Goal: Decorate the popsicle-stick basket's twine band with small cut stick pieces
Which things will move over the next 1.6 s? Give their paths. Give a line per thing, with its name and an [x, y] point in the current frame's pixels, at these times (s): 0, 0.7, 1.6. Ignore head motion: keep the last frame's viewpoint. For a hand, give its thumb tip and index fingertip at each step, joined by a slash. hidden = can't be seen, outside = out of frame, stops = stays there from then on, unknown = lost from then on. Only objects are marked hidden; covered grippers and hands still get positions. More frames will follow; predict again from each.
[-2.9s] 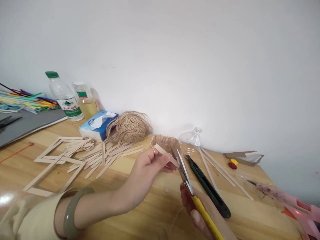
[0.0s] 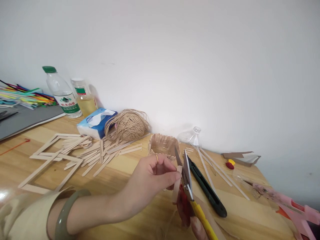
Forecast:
right hand: [173, 210]/[168, 197] [173, 213]/[168, 198] [191, 220]/[184, 212]

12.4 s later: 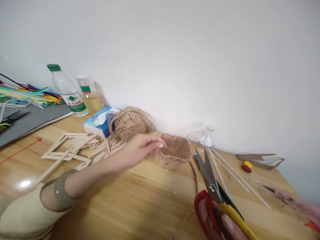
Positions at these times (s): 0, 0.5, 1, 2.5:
scissors with yellow and red handles: hidden [213, 192] hidden [197, 202]
short popsicle stick piece: [159, 145] [181, 182] [183, 185] [183, 193]
left hand: [160, 142]/[164, 147] [189, 176]/[185, 175] [189, 178]/[183, 177] [189, 185]/[180, 180]

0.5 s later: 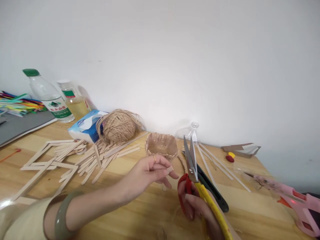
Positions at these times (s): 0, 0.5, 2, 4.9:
scissors with yellow and red handles: [195, 181] hidden [182, 193] [188, 193]
short popsicle stick piece: [166, 176] [166, 178] [167, 185] [162, 168]
left hand: [173, 169]/[170, 170] [171, 171]/[166, 171] [172, 177]/[164, 174] [172, 172]/[164, 173]

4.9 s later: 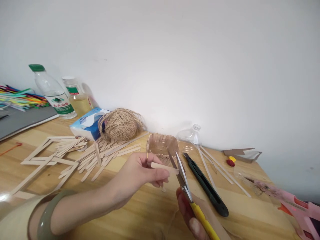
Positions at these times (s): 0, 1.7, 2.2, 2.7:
short popsicle stick piece: [165, 168] [157, 157] [160, 163] [160, 168]
left hand: [174, 173]/[166, 174] [166, 162]/[160, 163] [169, 164]/[164, 168] [166, 168]/[163, 171]
right hand: [181, 212]/[174, 211] [177, 216]/[175, 222] unknown

